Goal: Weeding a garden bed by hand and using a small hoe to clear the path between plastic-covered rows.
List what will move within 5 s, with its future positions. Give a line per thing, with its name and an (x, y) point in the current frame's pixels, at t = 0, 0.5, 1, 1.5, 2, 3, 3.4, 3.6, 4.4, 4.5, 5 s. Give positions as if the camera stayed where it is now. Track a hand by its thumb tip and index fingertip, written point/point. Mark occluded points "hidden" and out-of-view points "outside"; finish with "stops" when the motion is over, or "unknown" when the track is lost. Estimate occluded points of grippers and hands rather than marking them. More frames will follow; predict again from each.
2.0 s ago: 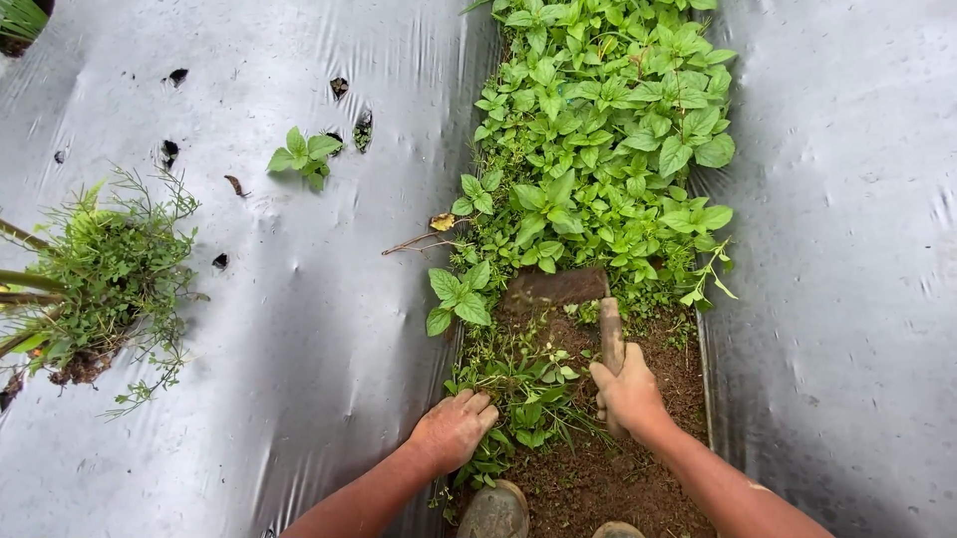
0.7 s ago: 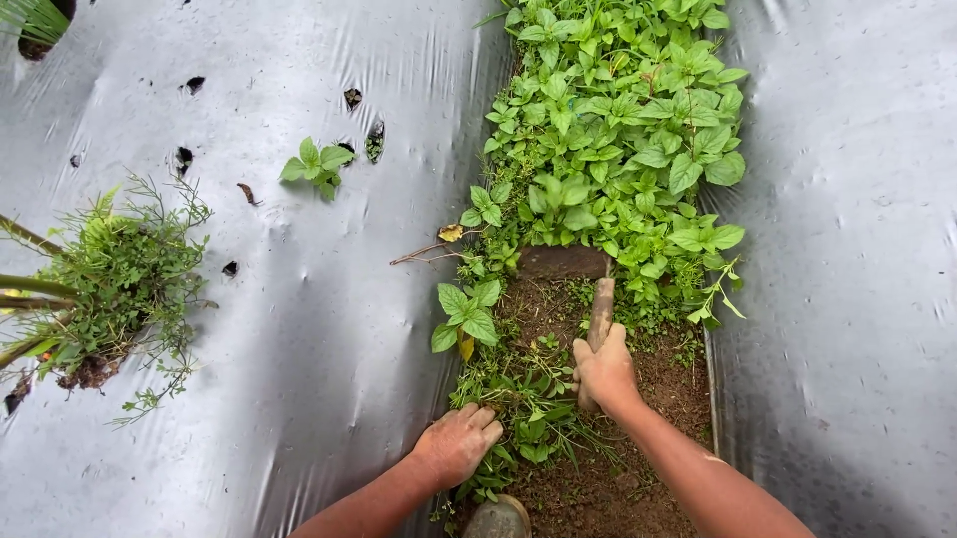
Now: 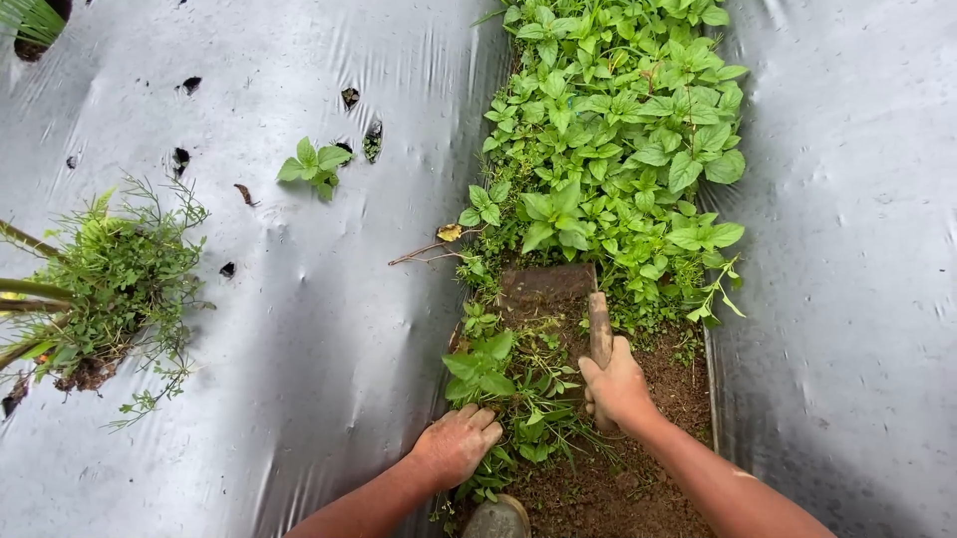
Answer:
small hoe with wooden handle: (598, 311) (597, 308) (583, 407) (598, 299) (586, 362) (618, 420) (635, 355) (581, 375) (632, 379) (652, 382) (741, 378)
bunch of uprooted green weeds: (513, 403) (513, 409) (513, 425) (514, 430) (514, 434) (515, 452) (509, 462) (509, 463) (504, 460) (503, 459) (524, 467)
left hand: (473, 442)/(490, 437) (474, 443)/(490, 439) (483, 435)/(522, 421) (478, 449)/(493, 435) (476, 463)/(492, 450) (472, 506)/(472, 498) (473, 503)/(477, 495) (475, 500)/(481, 490) (473, 497)/(484, 478) (473, 495)/(485, 477) (540, 525)/(517, 486)
right hand: (582, 366)/(593, 353) (571, 360)/(582, 348) (589, 468)/(593, 448) (575, 355)/(589, 339) (582, 423)/(586, 406) (613, 478)/(622, 459) (603, 411)/(613, 400) (581, 434)/(589, 417) (629, 439)/(637, 427) (649, 438)/(659, 433) (704, 433)/(724, 437)

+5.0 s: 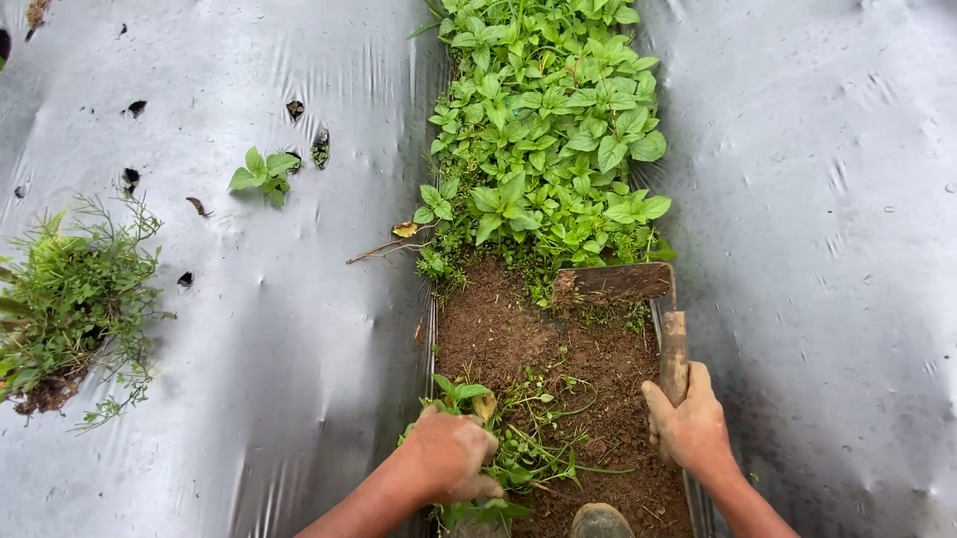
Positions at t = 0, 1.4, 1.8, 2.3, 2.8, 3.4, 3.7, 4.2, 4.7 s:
small hoe with wooden handle: (673, 330) (677, 354) (678, 359) (680, 360) (682, 360) (680, 364) stops
bunch of uprooted green weeds: (493, 445) (471, 449) (484, 464) (546, 415) (554, 429) (503, 409) (500, 380) (486, 394) (487, 405)
left hand: (505, 488)/(484, 457) (462, 357)/(452, 359) (438, 503)/(512, 455) (541, 413)/(565, 399) (527, 422)/(570, 412) (469, 388)/(509, 383) (471, 376)/(498, 354) (479, 435)/(503, 377) (472, 388)/(493, 387)
right hand: (646, 384)/(664, 386) (657, 407)/(672, 407) (659, 412)/(675, 410) (662, 410)/(678, 411) (665, 412)/(680, 413) (661, 414)/(675, 416) (655, 414)/(671, 414) stops

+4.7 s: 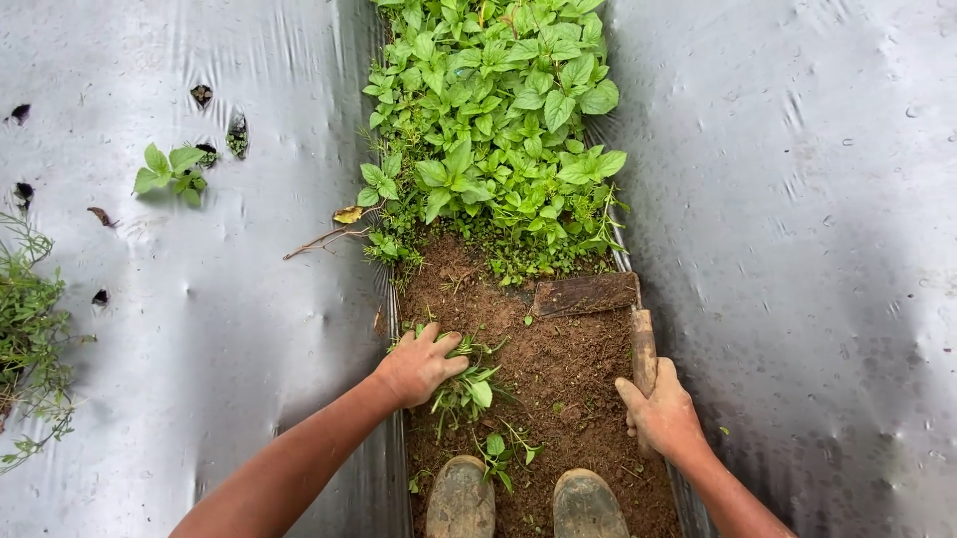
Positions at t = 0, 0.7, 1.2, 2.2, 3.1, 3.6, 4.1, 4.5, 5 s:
small hoe with wooden handle: (643, 329) (639, 327) (639, 331) (640, 334) (637, 337) (637, 337) (629, 332) (616, 333) (615, 337)
bunch of uprooted green weeds: (461, 383) (513, 403) (463, 340) (470, 358) (525, 433) (462, 363) (434, 346) (466, 338) (441, 325)
left hand: (439, 369)/(462, 365) (481, 405)/(507, 397) (437, 362)/(449, 329) (452, 385)/(465, 350) (514, 447)/(542, 429) (445, 393)/(455, 356) (444, 358)/(421, 317) (441, 364)/(458, 330) (421, 345)/(436, 327)
right hand: (620, 380)/(637, 379) (617, 382)/(633, 380) (617, 384)/(633, 379) (618, 386)/(633, 381) (616, 389)/(631, 382) (613, 390)/(629, 384) (602, 385)/(615, 383) (593, 386)/(604, 384) (594, 388)/(604, 381)

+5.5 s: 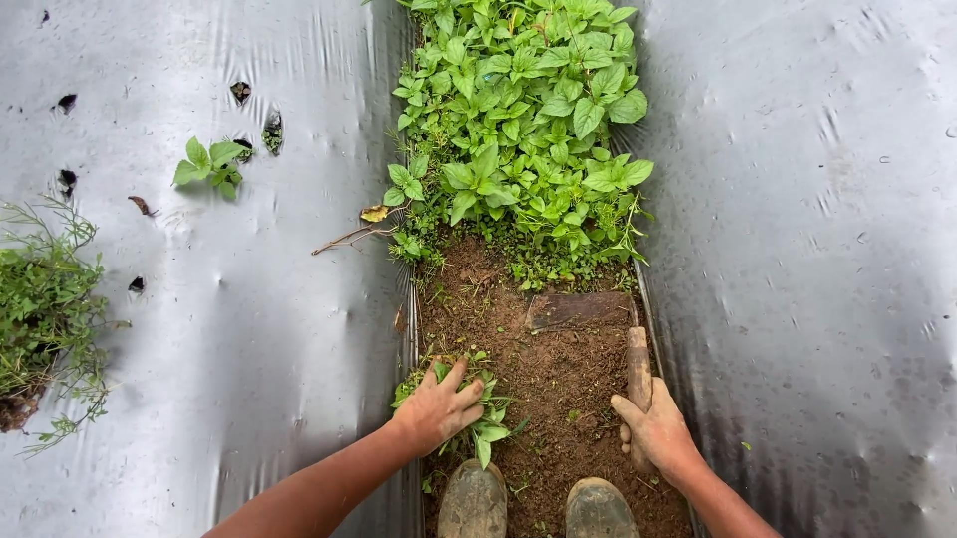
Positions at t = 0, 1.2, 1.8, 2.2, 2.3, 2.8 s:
bunch of uprooted green weeds: (464, 411) (497, 324) (481, 361) (476, 391) (479, 390) (526, 378)
left hand: (442, 420)/(483, 408) (467, 350)/(487, 326) (444, 375)/(474, 353) (438, 385)/(492, 374) (442, 382)/(480, 370) (500, 371)/(539, 360)

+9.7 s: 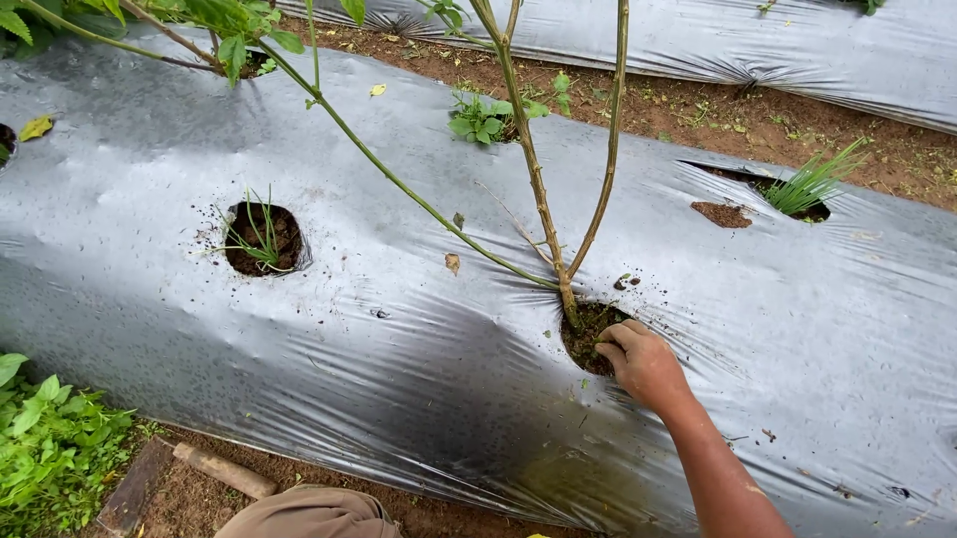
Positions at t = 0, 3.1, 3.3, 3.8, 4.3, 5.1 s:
small hoe with wooden handle: (194, 457) (194, 457) (194, 457) (194, 457) (194, 457) (170, 454)
left hand: outside/(397, 525) (424, 478)/(431, 451) outside/(342, 506) outside outside outside
right hand: (601, 344)/(603, 345) (404, 390)/(420, 383) (376, 416)/(384, 412) (333, 422)/(338, 409) (251, 424)/(258, 407) (190, 477)/(211, 453)

